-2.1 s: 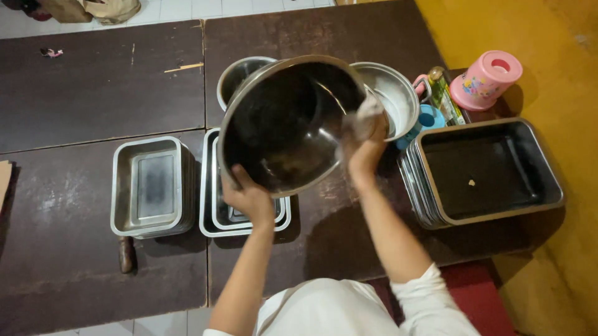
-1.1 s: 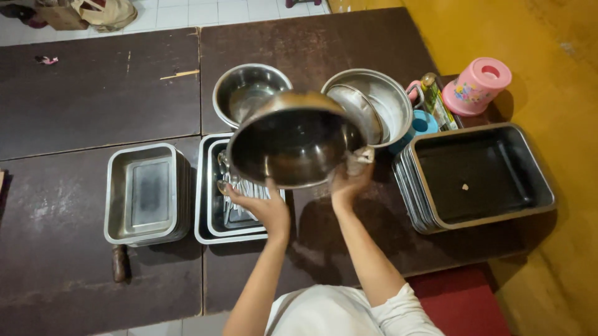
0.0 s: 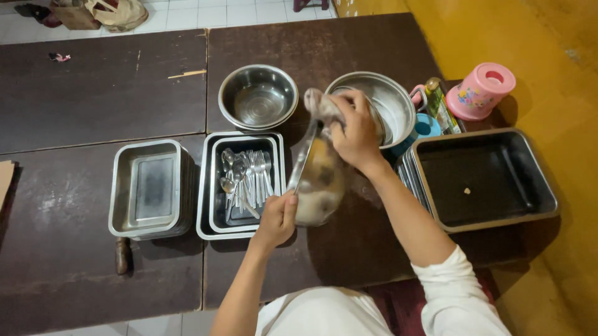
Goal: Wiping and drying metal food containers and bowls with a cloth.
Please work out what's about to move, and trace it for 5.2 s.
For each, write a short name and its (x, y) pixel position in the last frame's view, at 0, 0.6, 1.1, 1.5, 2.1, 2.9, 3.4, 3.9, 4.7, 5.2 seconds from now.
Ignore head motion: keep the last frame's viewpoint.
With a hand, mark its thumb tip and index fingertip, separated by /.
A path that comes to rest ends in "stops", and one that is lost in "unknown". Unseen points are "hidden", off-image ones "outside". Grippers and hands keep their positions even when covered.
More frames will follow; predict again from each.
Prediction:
large round steel bowl: (318, 173) (305, 180) (286, 152) (281, 148) (294, 158) (304, 176) (286, 159) (285, 141) (262, 77) (255, 78)
checkered dish cloth: (323, 108) (327, 121) (343, 149) (297, 159) (306, 140) (292, 143) (339, 141) (337, 201) (283, 143) (276, 132)
left hand: (294, 195)/(297, 204) (253, 190)/(267, 203) (227, 166)/(245, 148) (263, 164)/(280, 157) (236, 172)/(255, 158) (247, 188)/(261, 176) (240, 182)/(257, 173) (301, 203)/(293, 201) (255, 170)/(246, 151) (254, 165)/(246, 154)
right hand: (335, 132)/(322, 107) (339, 121)/(325, 116) (346, 155)/(340, 149) (299, 177)/(288, 166) (304, 161)/(286, 145) (281, 158)/(273, 147) (351, 144)/(346, 130) (362, 181)/(352, 174) (289, 118)/(286, 124) (279, 110)/(277, 115)

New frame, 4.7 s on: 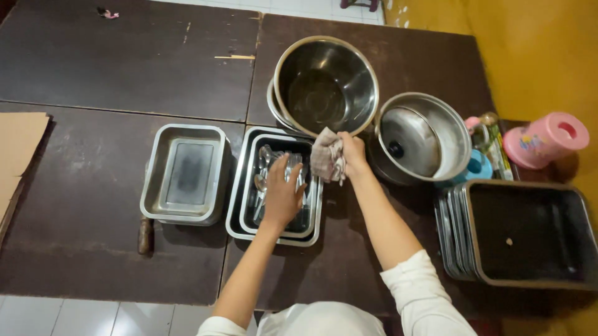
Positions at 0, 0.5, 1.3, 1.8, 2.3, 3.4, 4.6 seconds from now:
large round steel bowl: (326, 87) (313, 82) (315, 87) stops
checkered dish cloth: (328, 156) (318, 141) (360, 182) (462, 237) (561, 276) outside (317, 228)
large rectangular steel tray: (530, 233) (530, 233) (530, 233) (530, 233) (525, 231) (519, 223) (343, 236)
left hand: (304, 185)/(300, 165) (298, 176)/(293, 164) (349, 197)/(351, 184) (447, 224)/(443, 204) (488, 225)/(475, 211) (492, 214)/(473, 182) (302, 242)/(283, 210)
right hand: (340, 132)/(336, 137) (327, 119)/(324, 124) (365, 185)/(354, 188) (491, 238)/(470, 222) (588, 277)/(593, 274) outside (314, 244)/(304, 222)

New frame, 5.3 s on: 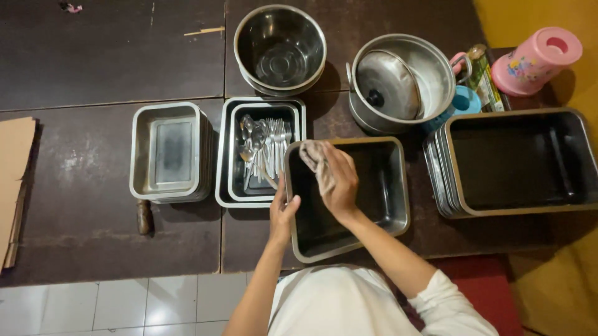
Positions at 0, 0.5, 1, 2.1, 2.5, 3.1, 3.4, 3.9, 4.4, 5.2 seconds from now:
checkered dish cloth: (318, 164) (311, 142) (352, 118) (310, 185) (267, 180) (313, 181) (276, 169) (262, 155) (350, 101) (299, 189)
large rectangular steel tray: (347, 199) (339, 191) (297, 173) (280, 115) (300, 130) (296, 148) (313, 152) (316, 154) (301, 164) (292, 135)
left hand: (299, 198)/(280, 171) (292, 204)/(279, 170) (247, 207)/(237, 175) (252, 161)/(248, 151) (265, 181)/(266, 168) (255, 193)/(249, 169) (268, 189)/(250, 162) (255, 179)/(254, 158) (261, 182)/(240, 154) (265, 174)/(230, 145)
right hand: (310, 166)/(313, 148) (304, 153)/(293, 143) (360, 137)/(355, 106) (312, 208)/(297, 185) (286, 197)/(276, 164) (319, 200)/(305, 189) (277, 181)/(270, 164) (272, 169)/(259, 158) (337, 122)/(338, 105) (301, 210)/(283, 194)

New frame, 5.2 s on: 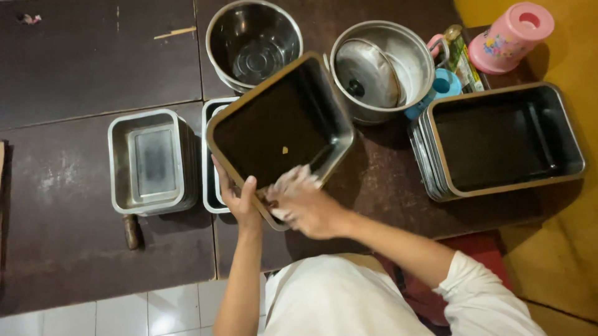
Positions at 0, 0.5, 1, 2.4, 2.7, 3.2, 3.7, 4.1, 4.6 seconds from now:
checkered dish cloth: (292, 191) (310, 136) (277, 163) (289, 211) (350, 134) (274, 144) (337, 80) (371, 131) (280, 226)
large rectangular steel tray: (280, 138) (296, 155) (298, 158) (293, 145) (300, 156) (326, 169) (311, 171) (277, 157) (272, 119)
left hand: (256, 180)/(218, 153) (253, 192)/(234, 164) (264, 189)/(237, 163) (262, 194)/(230, 164) (264, 199)/(237, 166) (277, 203)/(257, 164) (247, 208)/(248, 185) (236, 213)/(232, 188) (233, 183)/(250, 170)
right hand: (295, 213)/(276, 198) (315, 150)/(309, 133) (285, 190)/(269, 174) (294, 215)/(287, 206) (345, 146)/(344, 140) (275, 161)/(277, 153) (334, 105)/(327, 84) (364, 144)/(375, 135) (286, 232)/(275, 221)

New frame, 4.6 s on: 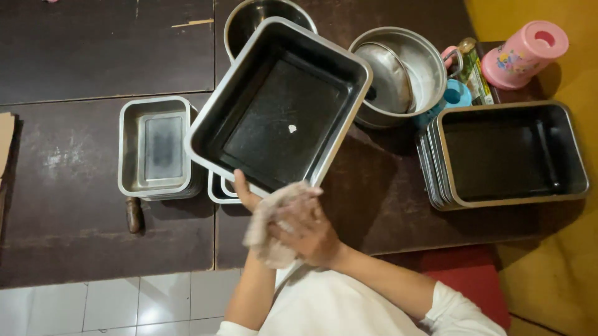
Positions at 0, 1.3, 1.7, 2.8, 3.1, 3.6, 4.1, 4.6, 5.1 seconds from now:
checkered dish cloth: (278, 220) (389, 140) (400, 121) (358, 94) (383, 50) (365, 61) (327, 97) (353, 130) (336, 139)
large rectangular steel tray: (278, 114) (317, 157) (332, 129) (320, 134) (293, 126) (282, 131) (263, 133) (252, 104) (250, 114)
left hand: (235, 174)/(252, 163) (236, 169)/(249, 162) (291, 189)/(266, 148) (264, 137)/(268, 146) (224, 149)/(239, 155) (221, 163)/(232, 149) (196, 158)/(207, 145) (204, 154)/(211, 138) (199, 153)/(213, 128)
right hand: (284, 227)/(274, 214) (402, 138)/(400, 120) (418, 120)/(415, 91) (363, 113)/(355, 98) (380, 83)/(376, 62) (364, 87)/(366, 56) (337, 125)/(327, 89) (351, 146)/(361, 125) (337, 152)/(339, 136)

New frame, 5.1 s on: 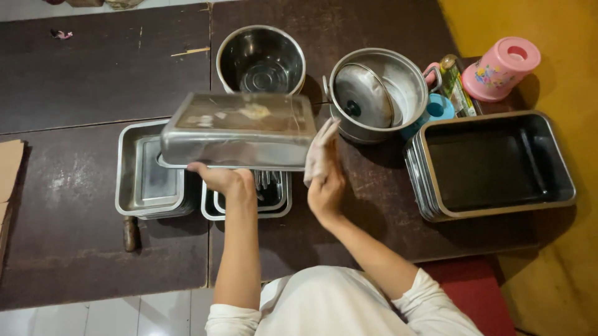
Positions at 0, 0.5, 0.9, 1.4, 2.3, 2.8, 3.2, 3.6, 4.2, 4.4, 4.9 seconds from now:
checkered dish cloth: (320, 152) (277, 143) (284, 75) (291, 81) (310, 127) (325, 139) (298, 208) (393, 170) (351, 236) (351, 225) (322, 209)
large rectangular steel tray: (238, 131) (257, 137) (281, 158) (277, 159) (249, 149) (241, 140) (241, 106) (311, 166) (305, 170) (284, 169) (242, 163)
left hand: (190, 168)/(205, 144) (232, 169)/(252, 142) (234, 171)/(258, 154) (218, 176)/(241, 156) (183, 175)/(208, 152) (176, 182)/(191, 152) (227, 185)/(234, 174) (298, 223)/(289, 219) (279, 218)/(263, 198) (260, 223)/(254, 205) (202, 232)/(189, 209)
right hand: (321, 164)/(322, 149) (270, 174)/(257, 167) (271, 96)/(271, 85) (286, 102)/(282, 81) (307, 142)/(298, 134) (325, 158)/(321, 142) (316, 197)/(308, 193) (416, 137)/(380, 136) (357, 213)/(347, 220) (356, 201)/(346, 198) (307, 206)/(310, 185)

